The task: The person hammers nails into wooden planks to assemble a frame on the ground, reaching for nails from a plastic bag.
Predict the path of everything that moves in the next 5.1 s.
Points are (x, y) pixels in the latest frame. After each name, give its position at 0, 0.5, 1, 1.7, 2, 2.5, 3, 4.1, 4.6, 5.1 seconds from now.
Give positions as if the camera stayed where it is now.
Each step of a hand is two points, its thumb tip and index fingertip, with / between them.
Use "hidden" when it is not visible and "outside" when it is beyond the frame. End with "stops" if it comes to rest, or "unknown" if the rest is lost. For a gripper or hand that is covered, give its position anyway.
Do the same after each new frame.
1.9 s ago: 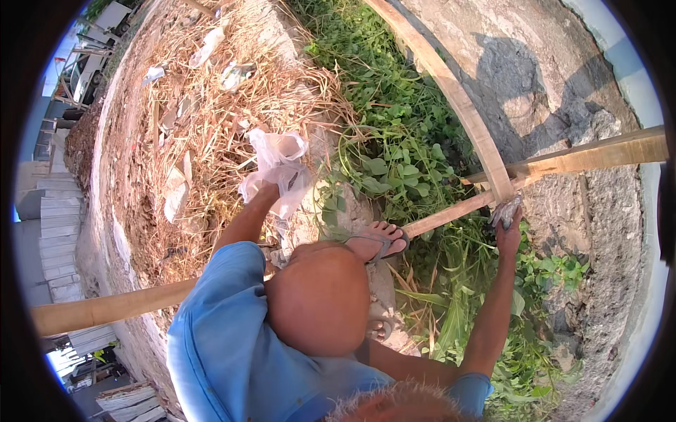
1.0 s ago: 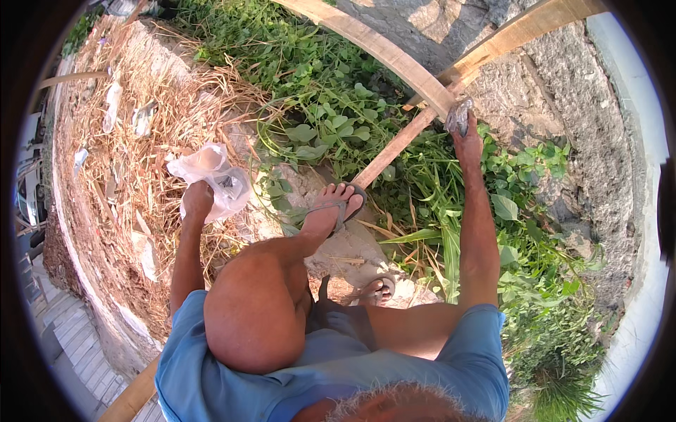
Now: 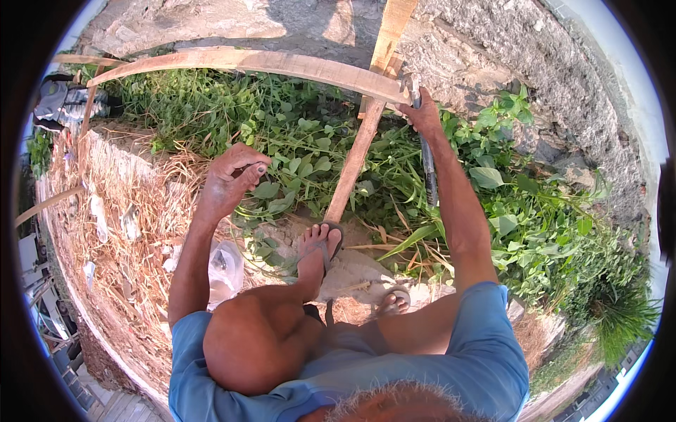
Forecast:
claw hammer: (426, 148) (423, 139) (438, 145) (445, 133) (440, 117) (433, 114) (431, 139) (404, 111) (449, 110) (415, 106)
long wooden plank: (269, 61) (272, 57) (273, 55) (260, 61) (260, 59) (265, 60) (256, 58) (246, 57) (218, 64) (240, 64)
metal nail: (251, 166) (343, 81) (391, 78) (389, 80) (392, 80) (387, 81) stops
left hand: (263, 167)/(267, 160) (353, 76)/(360, 74) (397, 71)/(398, 69) (390, 78)/(389, 76) (392, 82)/(389, 77) (388, 85)/(387, 81) (362, 94)/(358, 60) (346, 94)/(355, 67) (342, 106)/(352, 76) (341, 100)/(352, 67)
right hand: (396, 107)/(418, 90) (399, 98)/(416, 84) (427, 104)/(434, 96) (435, 143)/(439, 149) (430, 132)/(437, 136) (422, 131)/(433, 132) (423, 142)/(426, 153) (401, 125)/(411, 130) (412, 134)/(418, 138) (405, 130)/(410, 142)

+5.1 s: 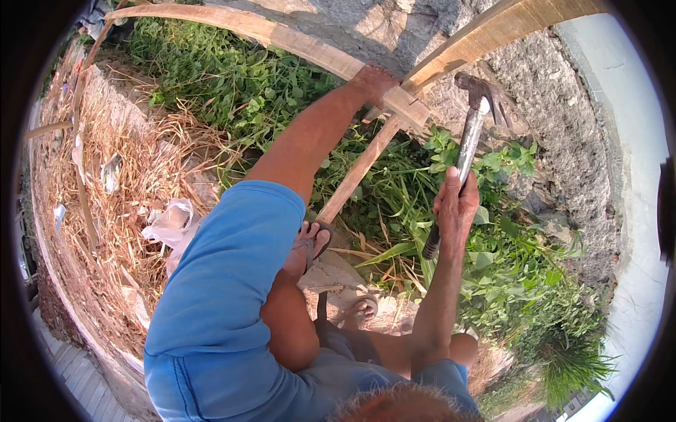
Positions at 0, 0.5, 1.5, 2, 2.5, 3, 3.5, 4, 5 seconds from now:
claw hammer: (467, 150) (441, 154) (573, 182) (471, 149) (451, 161) (513, 163) (454, 163) (448, 169) (443, 187)
long wooden plank: (280, 35) (294, 32) (301, 38) (294, 38) (295, 30) (302, 33) (295, 29) (298, 41) (299, 36)
left hand: (377, 107)/(397, 79) (385, 104)/(402, 80) (384, 108)/(400, 86) (382, 105)/(397, 82) (380, 110)/(396, 87) (385, 109)/(398, 85) (379, 95)/(401, 77) (377, 100)/(393, 87) (402, 148)/(408, 109)
right hand: (453, 168)/(450, 179) (436, 163)/(439, 171) (526, 187)/(515, 187) (460, 167)/(457, 175) (441, 173)/(443, 181) (474, 172)/(475, 174) (443, 173)/(441, 182) (437, 176)/(435, 185) (439, 185)/(437, 174)

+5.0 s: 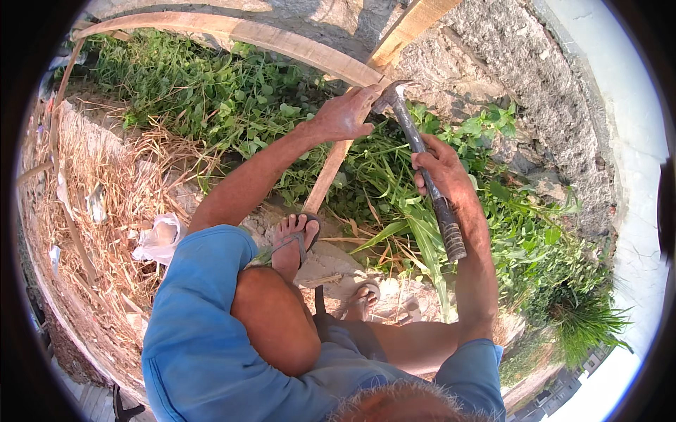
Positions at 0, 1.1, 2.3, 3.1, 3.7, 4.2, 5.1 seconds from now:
claw hammer: (420, 156) (369, 73) (420, 137) (326, 89) (343, 59) (310, 51) (281, 76)
long wooden plank: (248, 32) (264, 37) (242, 47) (237, 62) (223, 57) (216, 56) (220, 69)
left hand: (372, 124)/(372, 83) (375, 109)/(358, 98) (315, 104)/(329, 73) (338, 115)/(331, 90) (350, 97)/(342, 99) (343, 91)/(338, 97) (324, 108)/(321, 113)
right hand: (415, 155)/(412, 143) (388, 11)/(401, 19) (568, 91)/(555, 69) (358, 20)/(390, 13) (438, 30)/outside outside (205, 19)/(218, 12)

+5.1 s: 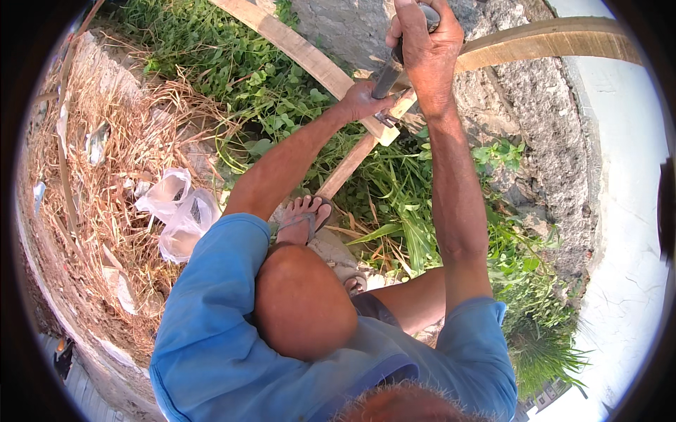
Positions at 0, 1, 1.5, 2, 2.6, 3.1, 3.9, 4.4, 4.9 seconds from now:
claw hammer: (391, 70) (372, 181) (362, 284) (376, 276) (333, 261) (297, 264) (296, 264) (297, 268) (310, 294)
long wooden plank: (280, 36) (271, 72) (245, 67) stops
left hand: (394, 105)/(387, 108) (340, 169)/(337, 160) (329, 276)/(325, 259) (198, 306)/(199, 305) (266, 336)/(269, 334) (251, 325)/(246, 324) (257, 331)/(253, 327) (275, 330)/(262, 321) (240, 323)/(241, 322)
right hand: (404, 5)/(404, 3) (415, 217)/(412, 199) (382, 293)/(392, 282) (370, 307)/(378, 299) (345, 286)/(351, 283) (312, 283)/(320, 282) (309, 280)/(318, 279) (309, 286)/(319, 285) (323, 317)/(330, 314)

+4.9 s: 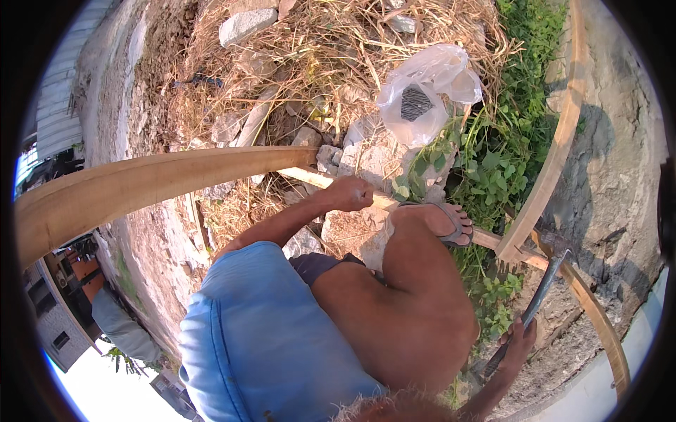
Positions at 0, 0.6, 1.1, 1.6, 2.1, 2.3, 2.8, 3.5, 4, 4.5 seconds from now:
claw hammer: (537, 300) (562, 299) (550, 315) (562, 308) (562, 295) (568, 279) (568, 306) (537, 329) (570, 314) (584, 289)
flat brick piece: hidden outside outside outside outside outside outside (549, 209) (540, 223) (534, 226)
left hand: (369, 205)/(364, 203) (420, 23)/(416, 14) outside outside outside/(288, 3) outside outside (557, 216)/(566, 205) (542, 234)/(554, 219) (529, 237)/(547, 215)
right hand: (521, 318)/(521, 320) (544, 322)/(542, 328) (532, 333)/(532, 337) (536, 335)/(538, 337) (542, 321)/(543, 322) (552, 304)/(552, 307) (554, 318)/(553, 320) (519, 353)/(527, 343) (570, 338)/(563, 328) (585, 295)/(586, 288)

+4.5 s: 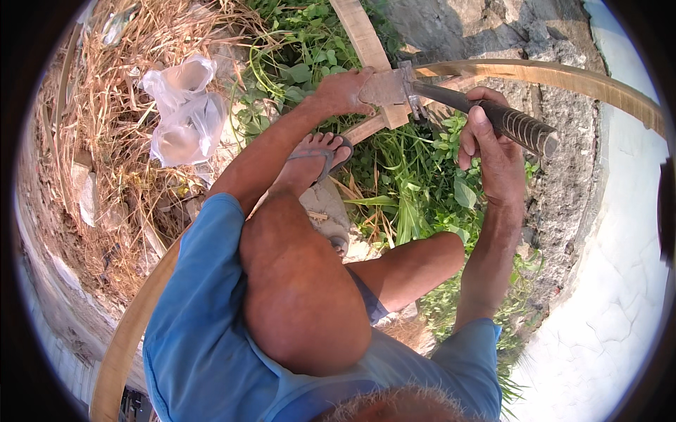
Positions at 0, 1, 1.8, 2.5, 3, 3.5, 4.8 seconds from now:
claw hammer: (465, 103) (491, 134) (481, 125) (500, 115) (491, 90) (477, 58) (499, 132)
flat brick piece: (384, 88) (390, 83) (420, 77) (421, 82) (413, 74) (405, 83) (368, 90)
left hand: (369, 112)/(368, 70) (386, 106)/(388, 67) (434, 105)/(446, 66) (444, 100)/(439, 78) (434, 88)/(430, 67) (428, 82)/(424, 63) (378, 119)/(377, 109)
right hand: (470, 111)/(470, 96) (500, 164)/(516, 157) (499, 150)/(514, 141) (608, 196)/(603, 120) (618, 172)/(602, 94) (637, 97)/(565, 16) (566, 210)/(572, 172)

